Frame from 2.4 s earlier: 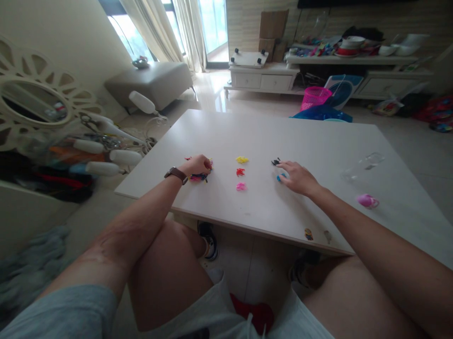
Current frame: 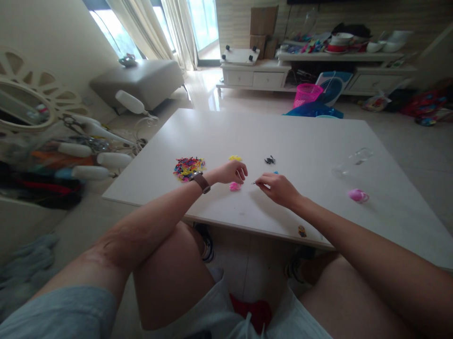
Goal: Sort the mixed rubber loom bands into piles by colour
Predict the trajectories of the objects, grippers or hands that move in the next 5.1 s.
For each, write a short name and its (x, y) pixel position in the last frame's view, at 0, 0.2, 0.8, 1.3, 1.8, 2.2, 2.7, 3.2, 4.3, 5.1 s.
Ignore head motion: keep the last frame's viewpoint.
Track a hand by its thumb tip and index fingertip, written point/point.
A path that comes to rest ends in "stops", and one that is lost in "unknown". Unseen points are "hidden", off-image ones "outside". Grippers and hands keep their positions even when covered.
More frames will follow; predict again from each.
black loom band: (255, 184) (255, 183) (254, 185) (254, 184) (254, 183) (254, 184) (278, 161) (271, 161) hidden hidden
red loom band: hidden hidden hidden hidden hidden (251, 184) (250, 182) (248, 181) (237, 172) hidden
left hand: (244, 185)/(246, 178) (237, 181)/(240, 177) (233, 183)/(234, 181) (235, 181)/(236, 180) (253, 188)/(253, 188) (249, 188)/(249, 189) (245, 185)/(245, 187) (244, 183)/(243, 185) (239, 171)/(242, 170) (198, 163)/(199, 161)
right hand: (258, 184)/(255, 187) (259, 184)/(256, 187) (258, 185)/(257, 188) (258, 185)/(256, 188) (256, 186)/(253, 188) (257, 184)/(254, 187) (281, 164)/(280, 162) (275, 166)/(271, 164) (274, 172)/(269, 171) (278, 176)/(276, 178)

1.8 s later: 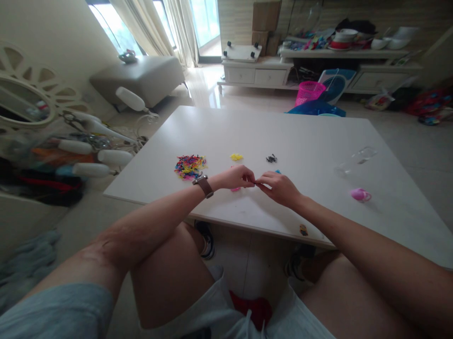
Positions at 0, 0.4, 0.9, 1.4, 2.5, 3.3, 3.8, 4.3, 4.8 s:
black loom band: (255, 182) (255, 182) (280, 160) (272, 160) hidden hidden hidden hidden hidden
red loom band: hidden (252, 182) (251, 180) (249, 179) (238, 170) hidden hidden hidden hidden
left hand: (254, 187)/(254, 187) (251, 186)/(251, 188) (246, 183)/(246, 185) (246, 181)/(244, 183) (241, 169)/(243, 168) (199, 160)/(200, 159) (202, 169)/(204, 166) (203, 164)/(201, 162) (219, 160)/(218, 159)
right hand: (258, 185)/(255, 186) (258, 182)/(255, 185) (282, 163)/(282, 160) (276, 165)/(272, 162) (276, 171)/(270, 169) (279, 175)/(277, 176) stops

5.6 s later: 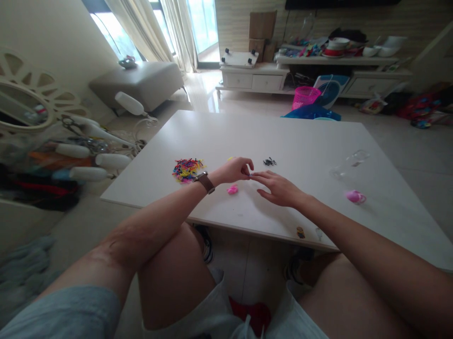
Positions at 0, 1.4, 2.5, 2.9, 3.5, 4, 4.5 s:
black loom band: (251, 175) (271, 162) hidden hidden hidden hidden hidden
left hand: (250, 179)/(252, 174) (224, 160)/(227, 158) (207, 157)/(210, 155) (202, 153)/(205, 151) (201, 169)/(204, 165) stops
right hand: (259, 190)/(246, 178) (278, 169)/(274, 163) (277, 178)/(275, 178) (276, 180)/(273, 181) stops

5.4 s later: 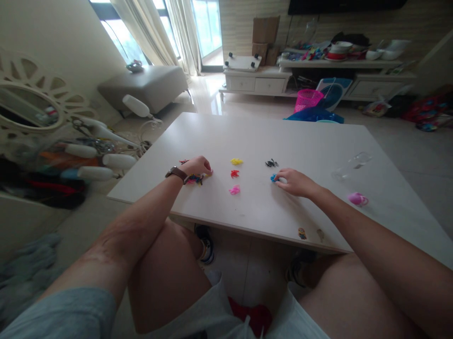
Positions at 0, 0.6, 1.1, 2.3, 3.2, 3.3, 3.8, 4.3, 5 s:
pink loom band: (212, 172) (213, 168) (246, 177) (256, 184) (243, 174) (241, 175) (235, 181) (234, 188) hidden
black loom band: hidden hidden hidden (259, 184) (277, 165) (276, 164) hidden hidden hidden
left hand: (210, 174)/(209, 173) (212, 173)/(211, 172) (247, 182)/(242, 180) (257, 189)/(255, 187) (240, 175)/(242, 176) (238, 176)/(240, 176) (231, 183)/(234, 183) (229, 186)/(235, 187) (229, 163)/(227, 161)
right hand: (276, 182)/(274, 184) (276, 182)/(274, 184) (261, 185)/(259, 184) (260, 185)/(259, 187) (279, 166)/(281, 164) (278, 166)/(279, 164) (284, 167)/(281, 164) (281, 168)/(278, 165) (280, 168)/(277, 166)

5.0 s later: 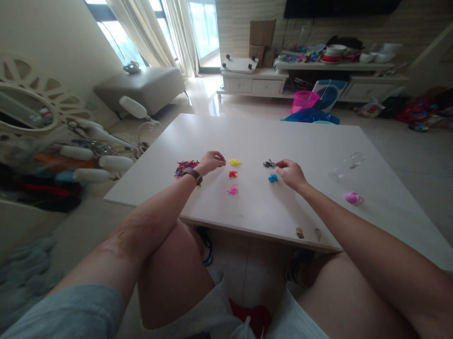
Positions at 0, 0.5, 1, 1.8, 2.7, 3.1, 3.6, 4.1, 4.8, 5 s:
yellow loom band: hidden hidden hidden hidden hidden hidden (217, 167) (254, 174) (256, 179) (257, 178)
left hand: (228, 164)/(225, 163) (233, 162)/(234, 157) (203, 161)/(204, 158) (198, 172)/(199, 170) (201, 166)/(201, 162) (200, 167)/(201, 163) (220, 170)/(218, 165) (255, 179)/(253, 172) (257, 183)/(257, 175) (253, 177)/(251, 171)
right hand: (278, 169)/(275, 166) (278, 169)/(275, 166) (278, 169)/(275, 166) (277, 171)/(273, 169) (277, 171)/(272, 170) (277, 172)/(272, 172) (273, 174)/(269, 174) (257, 181)/(255, 179) (256, 181)/(254, 181) (258, 180)/(258, 180)

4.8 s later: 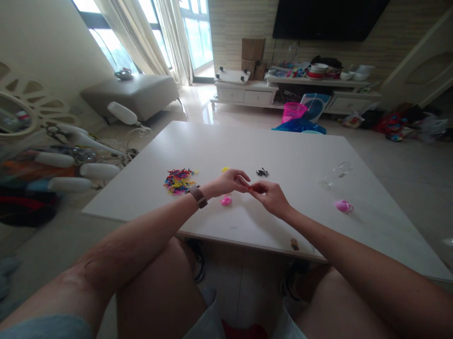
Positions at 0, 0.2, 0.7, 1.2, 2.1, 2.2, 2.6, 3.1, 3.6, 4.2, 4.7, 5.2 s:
yellow loom band: (250, 188) (251, 188) (253, 187) (252, 187) (225, 169) (225, 170) (226, 169) hidden hidden hidden hidden hidden
red loom band: (248, 188) (245, 186) (225, 182) hidden hidden hidden hidden hidden hidden hidden hidden hidden
left hand: (251, 192)/(251, 184) (246, 187)/(244, 180) (226, 182)/(226, 179) (253, 190)/(253, 187) (227, 169)/(224, 166) (226, 170)/(223, 168) (228, 168)/(225, 167) (227, 165)/(224, 164) (198, 166)/(197, 164) (192, 178)/(196, 174) (191, 171)/(191, 169) (206, 173)/(205, 169)

